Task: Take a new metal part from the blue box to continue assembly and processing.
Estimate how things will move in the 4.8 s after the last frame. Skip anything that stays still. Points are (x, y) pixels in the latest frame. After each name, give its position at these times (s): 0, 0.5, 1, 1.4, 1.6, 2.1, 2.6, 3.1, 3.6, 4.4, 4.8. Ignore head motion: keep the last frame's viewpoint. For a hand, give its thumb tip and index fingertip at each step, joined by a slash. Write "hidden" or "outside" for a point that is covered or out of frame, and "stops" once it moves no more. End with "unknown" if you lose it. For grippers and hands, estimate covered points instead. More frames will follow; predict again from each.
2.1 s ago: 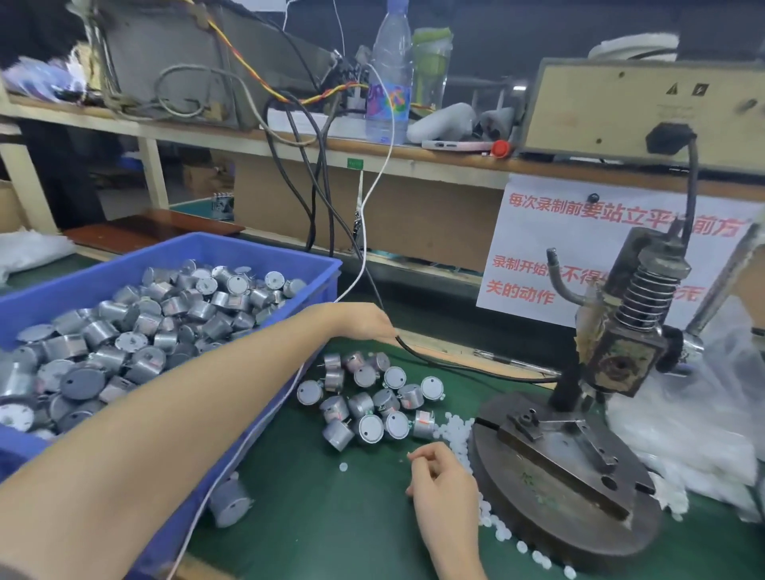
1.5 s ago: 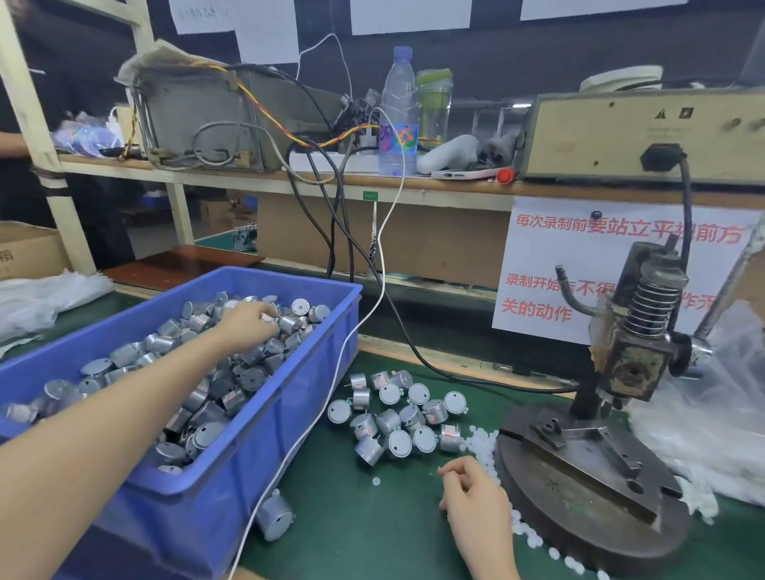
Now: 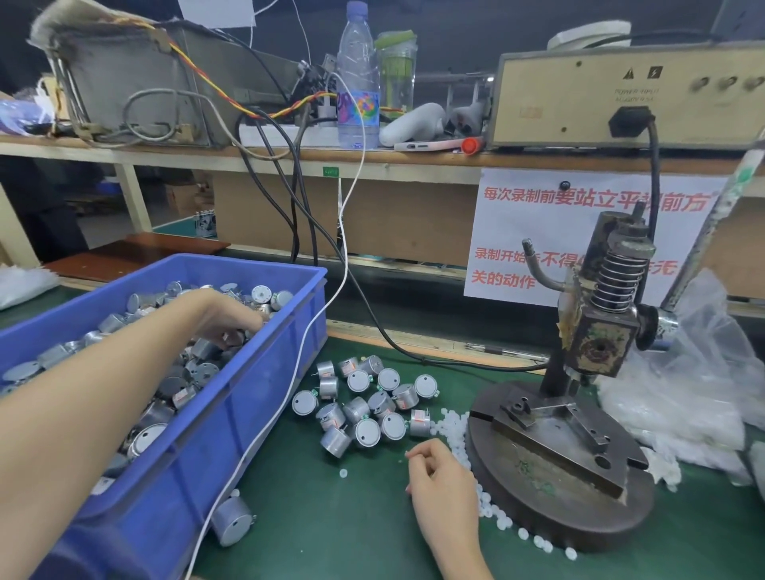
handful of small silver motors: hidden hidden hidden hidden hidden (241, 335) (246, 292) (394, 336) (413, 376) (419, 370) (411, 376)
left hand: (264, 353)/(282, 335) (264, 351)/(285, 326) (267, 339)/(290, 318) (259, 363)/(293, 320) (253, 359)/(292, 324) (268, 352)/(294, 329) (262, 291)/(261, 271) (403, 352)/(416, 325) (440, 383)/(434, 371) (424, 371)/(425, 347) (434, 451)/(438, 391)
right hand: (416, 461)/(404, 462) (416, 462)/(404, 464) (418, 462)/(405, 466) (418, 459)/(405, 464) (417, 460)/(406, 464) (418, 461)/(406, 465) (418, 462)/(405, 465) (417, 462)/(404, 466) (419, 452)/(409, 459) (420, 458)/(410, 465) (458, 445)/(443, 441)

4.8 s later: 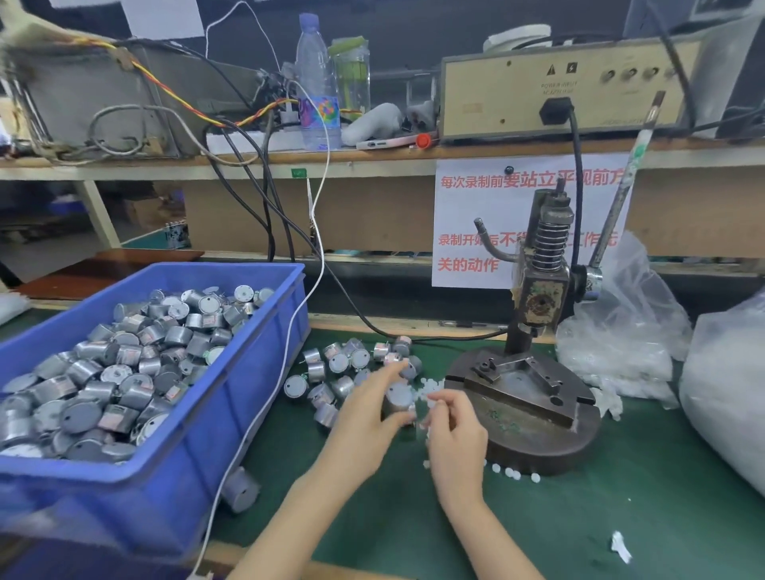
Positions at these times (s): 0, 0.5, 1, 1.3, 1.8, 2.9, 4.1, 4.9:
small silver cylindrical motor: (399, 398) (467, 462) (476, 465) (470, 468) (440, 449) hidden (439, 456) (449, 441)
left hand: (414, 408)/(414, 356) (461, 483)/(481, 417) (431, 460)/(427, 453) (431, 460)/(426, 462) (429, 463)/(424, 467) (399, 438)/(410, 447) (395, 439)/(403, 447) (392, 438)/(402, 448)
right hand: (436, 402)/(422, 398) (443, 456)/(446, 436) (454, 468)/(464, 443) (448, 466)/(456, 438) (438, 435)/(434, 407) (414, 456)/(413, 411) (437, 439)/(429, 409) (434, 464)/(429, 428)

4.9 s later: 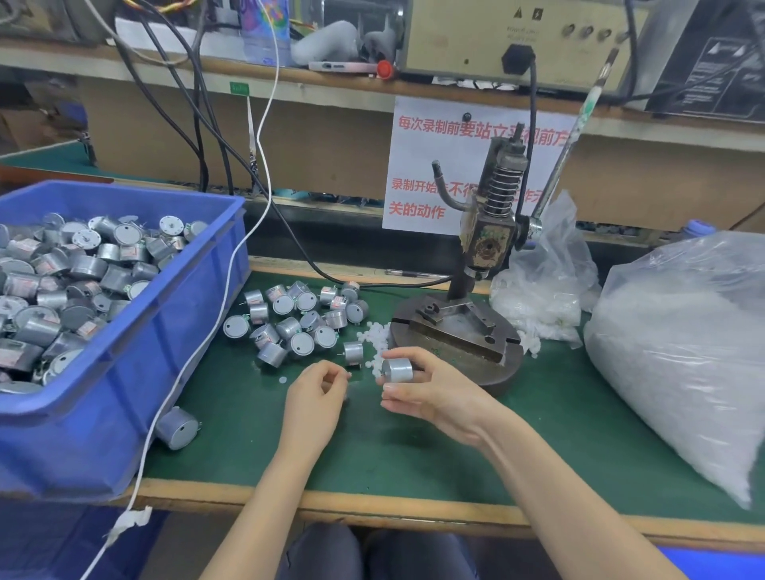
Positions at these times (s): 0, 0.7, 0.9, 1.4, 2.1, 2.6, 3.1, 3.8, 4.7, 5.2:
small silver cylindrical motor: (398, 371) (485, 313) (497, 311) (484, 318) (475, 314) (468, 318) (462, 313) stops
metal hand press lever: (575, 135) (575, 135) (575, 135) (575, 135) (575, 135) (575, 135) (575, 135) (575, 135) (617, 181) (611, 150)
right hand: (382, 393)/(378, 361) (490, 305)/(480, 297) (483, 313)/(483, 296) (459, 327)/(469, 304) (456, 312)/(470, 307) (459, 315)/(471, 306) (458, 312)/(473, 300) (573, 161)/(589, 145) (617, 147)/(616, 160) (593, 133)/(610, 116)

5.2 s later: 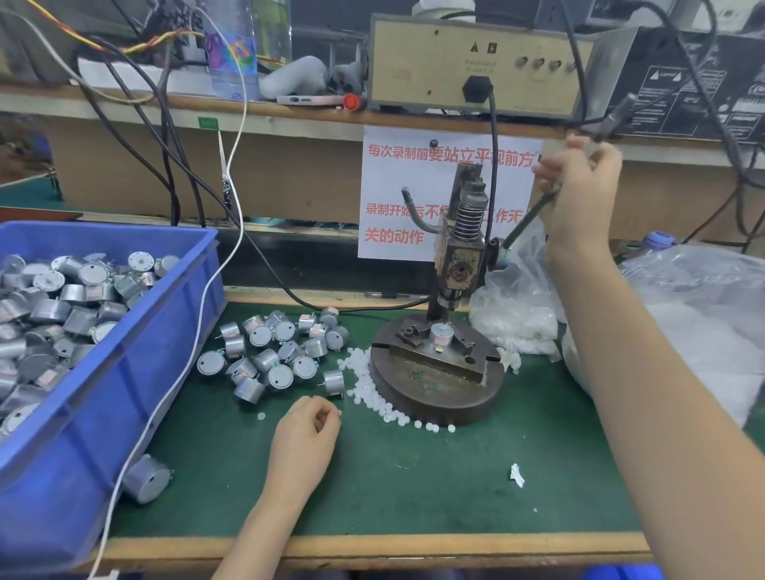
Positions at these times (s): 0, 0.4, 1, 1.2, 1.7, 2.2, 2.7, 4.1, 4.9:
small silver cylindrical motor: (441, 337) (441, 337) (440, 334) (443, 338) (474, 413) (487, 429) stops
small silver cylindrical motor: (333, 383) (333, 383) (333, 383) (333, 383) (337, 381) (335, 387) (399, 415) (415, 409) (357, 419)
metal hand press lever: (567, 175) (536, 160) stops
left hand: (333, 410)/(340, 421) (333, 411)/(340, 421) (337, 407)/(342, 416) (339, 410)/(339, 409) (337, 395)/(334, 365) (339, 391)/(329, 370) (390, 430)/(399, 406) (362, 412)/(358, 413) (335, 400)/(335, 417)
right hand: (549, 159)/(563, 144) (526, 142)/(545, 138) (431, 331)/(446, 321) (431, 336)/(446, 322) (452, 412)/(467, 397) (465, 426)/(474, 396) (382, 422)/(388, 378) (408, 400)/(414, 367) (352, 404)/(353, 375)

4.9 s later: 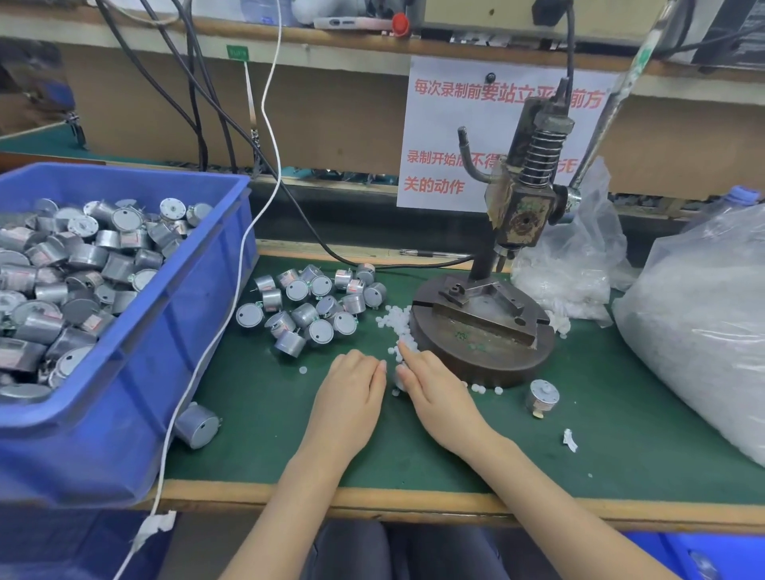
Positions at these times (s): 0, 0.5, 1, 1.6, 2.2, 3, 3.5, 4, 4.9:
small silver cylindrical motor: (402, 377) (401, 377) (397, 382) (398, 378) (399, 374) (483, 330) (487, 300) (491, 293) (493, 295)
metal hand press lever: (623, 90) (623, 90) (623, 90) (623, 90) (623, 90) (623, 90) (623, 90) (623, 90) (657, 110)
left hand: (380, 357)/(378, 374) (369, 354)/(374, 370) (368, 354)/(373, 371) (365, 355)/(375, 373) (353, 353)/(367, 379) stops
right hand: (397, 362)/(395, 333) (396, 364)/(396, 332) (391, 369)/(389, 333) (381, 384)/(384, 343) (392, 355)/(374, 358) (453, 328)/(465, 330) (471, 301)/(486, 284) (479, 283)/(511, 264) (652, 85)/(664, 60)

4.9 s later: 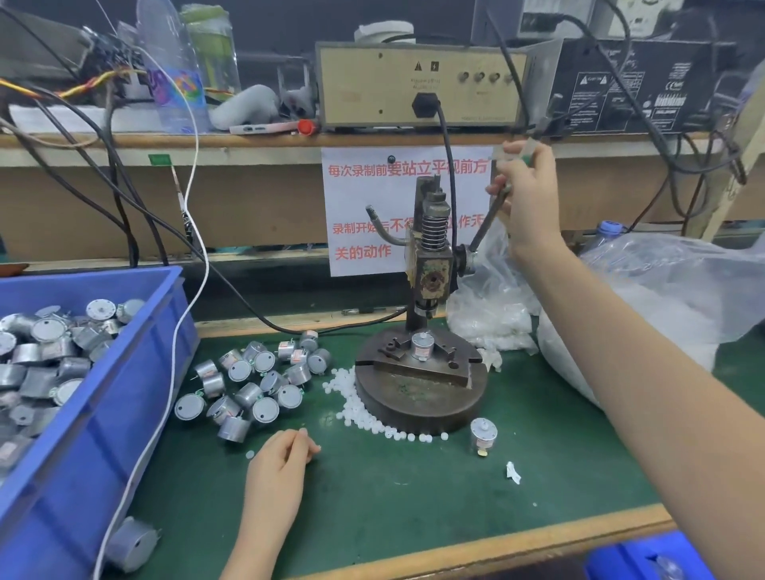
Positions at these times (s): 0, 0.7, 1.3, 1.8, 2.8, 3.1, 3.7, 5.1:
small silver cylindrical motor: (422, 346) (422, 346) (422, 346) (438, 370) (512, 410) (534, 418) stops
small silver cylindrical motor: (265, 410) (265, 410) (265, 410) (265, 410) (265, 410) (265, 410) (268, 412) (374, 406)
small silver cylindrical motor: (234, 428) (234, 428) (234, 428) (234, 428) (234, 428) (234, 428) hidden (272, 453)
metal hand press lever: (512, 182) (530, 195) (482, 173) stops
left hand: (300, 431)/(316, 457) (300, 430)/(317, 455) (300, 429)/(315, 453) (299, 429)/(315, 454) (299, 432)/(315, 456) (286, 437)/(294, 443) (273, 434)/(252, 408) (348, 426)/(351, 412)
right hand: (499, 167)/(502, 150) (507, 201)/(512, 178) (444, 334)/(441, 334) (425, 371)/(437, 348) (501, 422)/(505, 398) (436, 400)/(431, 376) (360, 424)/(346, 419) (365, 405)/(374, 373)

